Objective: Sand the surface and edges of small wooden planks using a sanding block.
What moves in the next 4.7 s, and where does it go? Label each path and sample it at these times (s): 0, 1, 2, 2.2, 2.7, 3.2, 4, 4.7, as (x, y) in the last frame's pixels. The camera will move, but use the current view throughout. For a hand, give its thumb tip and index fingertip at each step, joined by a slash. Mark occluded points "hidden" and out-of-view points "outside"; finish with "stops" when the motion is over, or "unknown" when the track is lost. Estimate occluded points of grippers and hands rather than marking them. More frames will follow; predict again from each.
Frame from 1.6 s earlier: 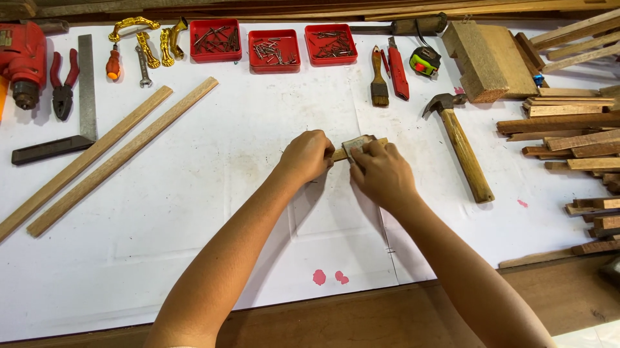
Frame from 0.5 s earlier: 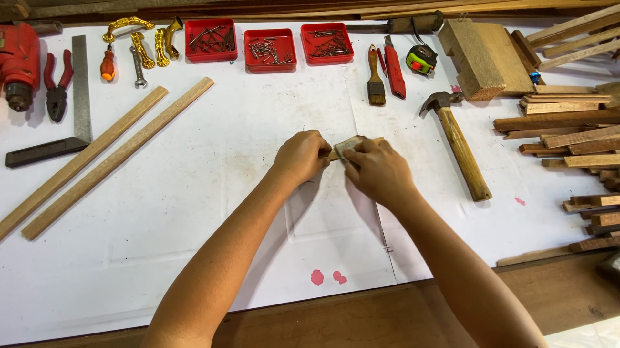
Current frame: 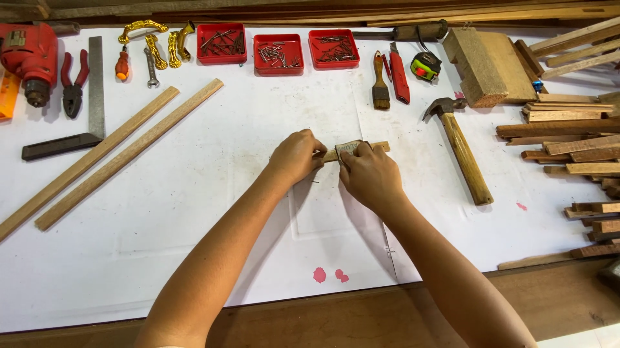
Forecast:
folded sandpaper piece: (350, 152) (322, 151) (317, 165) (327, 163) (309, 158) (300, 150) (312, 156) (310, 152)
left hand: (323, 164)/(324, 154) (296, 163)/(297, 155) (290, 148)/(282, 140) (342, 167)/(314, 149) (337, 190)/(321, 154) (319, 173)/(308, 154) (321, 166)/(327, 155) (319, 163)/(321, 156)
right hand: (343, 167)/(344, 156) (314, 163)/(320, 156) (332, 148)/(330, 139) (340, 166)/(328, 151) (337, 158)/(330, 152) (338, 155)/(331, 150) (336, 155)/(333, 151) (339, 156)/(336, 151)

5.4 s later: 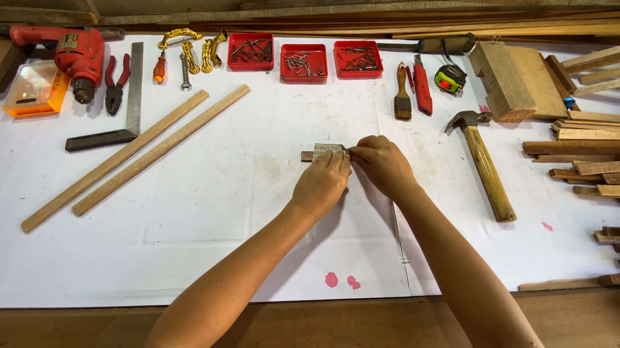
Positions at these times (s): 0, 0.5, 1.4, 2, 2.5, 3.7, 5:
folded sandpaper piece: (328, 156) (311, 155) (335, 156) (342, 156) (338, 164) (353, 153) (404, 149)
left hand: (346, 169)/(344, 157) (313, 169)/(315, 157) (338, 174)/(338, 160) (349, 173)/(348, 165) (318, 168)/(322, 160) (317, 161)/(319, 160) (361, 162)/(360, 157)
right hand: (353, 158)/(351, 150) (357, 160)/(354, 152) (359, 161)/(354, 151) (363, 162)/(358, 134) (320, 200)/(330, 158) (352, 167)/(346, 160) (401, 163)/(394, 155)

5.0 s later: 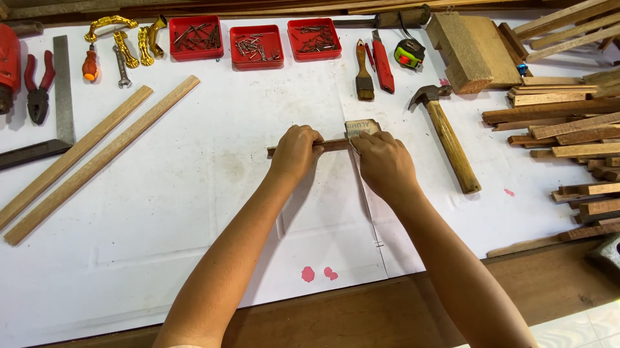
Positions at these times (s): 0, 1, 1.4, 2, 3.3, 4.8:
folded sandpaper piece: (363, 133) (339, 137) (294, 145) (294, 147) (337, 139) (334, 143)
left hand: (322, 151)/(321, 146) (294, 158)/(287, 155) (280, 159)/(278, 155) (280, 158)/(278, 157) (306, 163)/(302, 162) (296, 170)/(291, 165)
right hand: (361, 148)/(354, 140) (337, 157)/(331, 144) (292, 167)/(284, 151) (291, 165)/(286, 158) (339, 158)/(327, 145) (336, 165)/(325, 145)

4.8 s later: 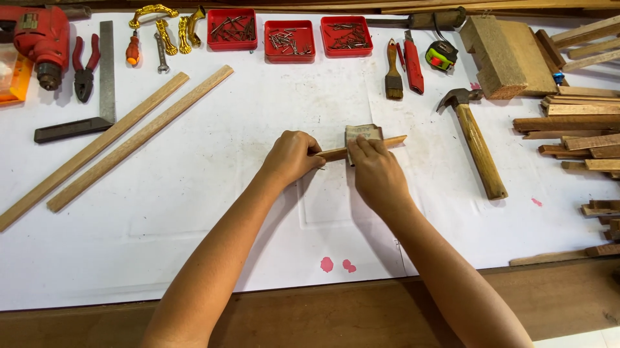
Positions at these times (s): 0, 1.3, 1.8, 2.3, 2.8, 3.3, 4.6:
short flat wooden plank: (353, 151) (353, 143) (354, 145) (354, 145) (354, 145) (354, 145) (415, 132)
folded sandpaper piece: (363, 139) (354, 133) (359, 106) (357, 79) (351, 86) (350, 82) (347, 70)
left hand: (323, 163)/(318, 158) (326, 159)/(320, 124) (341, 108)/(339, 98) (341, 68)/(334, 63) (336, 77)/(329, 67) (340, 77)/(329, 69) (389, 131)/(393, 123)
right hand: (364, 161)/(354, 140) (355, 158)/(345, 140) (379, 110)/(385, 84) (381, 70)/(379, 77) (367, 74)/(373, 83) (367, 75)/(381, 66) (419, 145)/(419, 141)

